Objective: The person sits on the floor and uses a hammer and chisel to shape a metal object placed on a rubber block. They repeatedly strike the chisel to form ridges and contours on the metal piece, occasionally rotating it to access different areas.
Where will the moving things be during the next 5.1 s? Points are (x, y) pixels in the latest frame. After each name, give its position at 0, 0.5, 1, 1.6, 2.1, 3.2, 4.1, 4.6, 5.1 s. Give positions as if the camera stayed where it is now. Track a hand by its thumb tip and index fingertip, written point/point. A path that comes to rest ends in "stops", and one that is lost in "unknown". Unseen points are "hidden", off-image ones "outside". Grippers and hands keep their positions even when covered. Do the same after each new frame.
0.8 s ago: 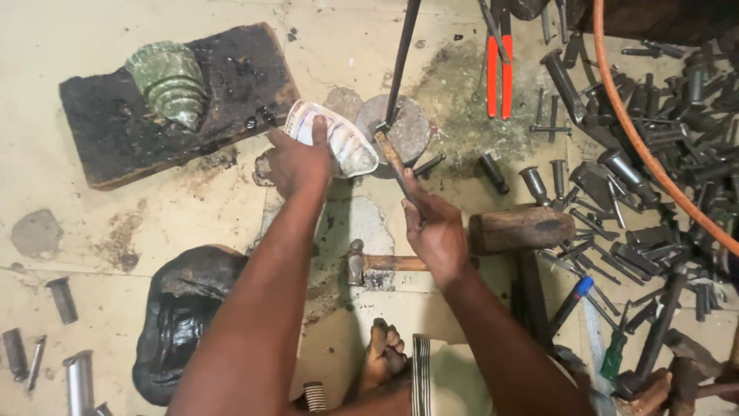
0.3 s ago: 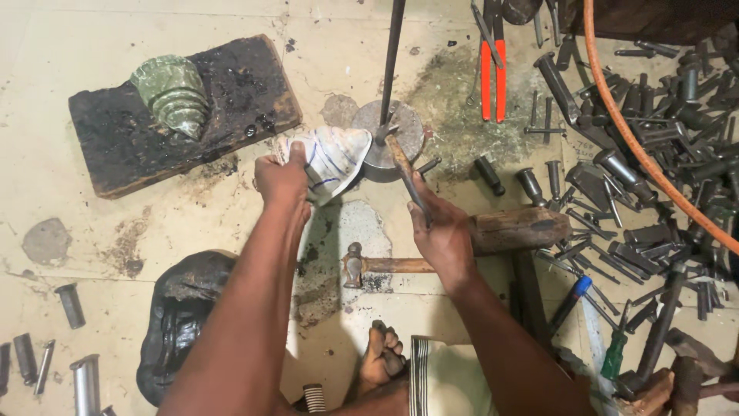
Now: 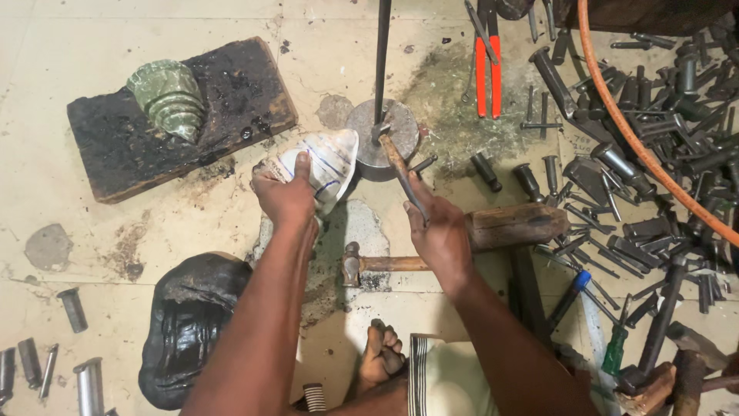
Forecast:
ridged silver metal piece with blue markings: (320, 168) (327, 162) (318, 160) (320, 155) (320, 156) (359, 319) outside outside outside
small hammer with long dark handle: (401, 171) (397, 172) (396, 168) (393, 162) (389, 168) (470, 214) stops
left hand: (304, 159)/(278, 174) (309, 146)/(273, 169) (301, 149)/(265, 171) (299, 148)/(261, 172) (301, 148)/(264, 171) (336, 355)/(313, 323) outside outside outside
right hand: (406, 206)/(413, 173) (401, 210)/(405, 175) (395, 190)/(393, 165) (398, 199)/(398, 169) (395, 207)/(391, 175) (445, 315)/(414, 287) outside (371, 415)/outside (337, 408)/outside

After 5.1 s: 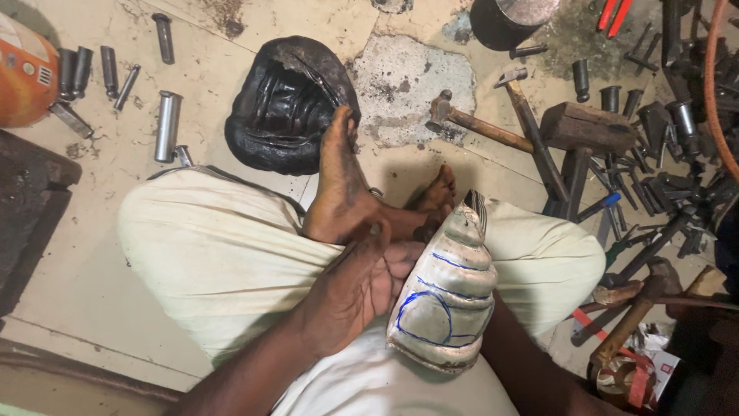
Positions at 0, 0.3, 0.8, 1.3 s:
ridged silver metal piece with blue markings: (447, 291) (449, 293) (452, 239) (420, 296)
left hand: (376, 221)/(425, 205) (425, 271)/(453, 258) (391, 293)/(430, 268) (371, 249)/(397, 226)
right hand: (442, 222)/(419, 227) (445, 212)/(418, 214) (455, 197)/(424, 215) (522, 232)/(478, 243)

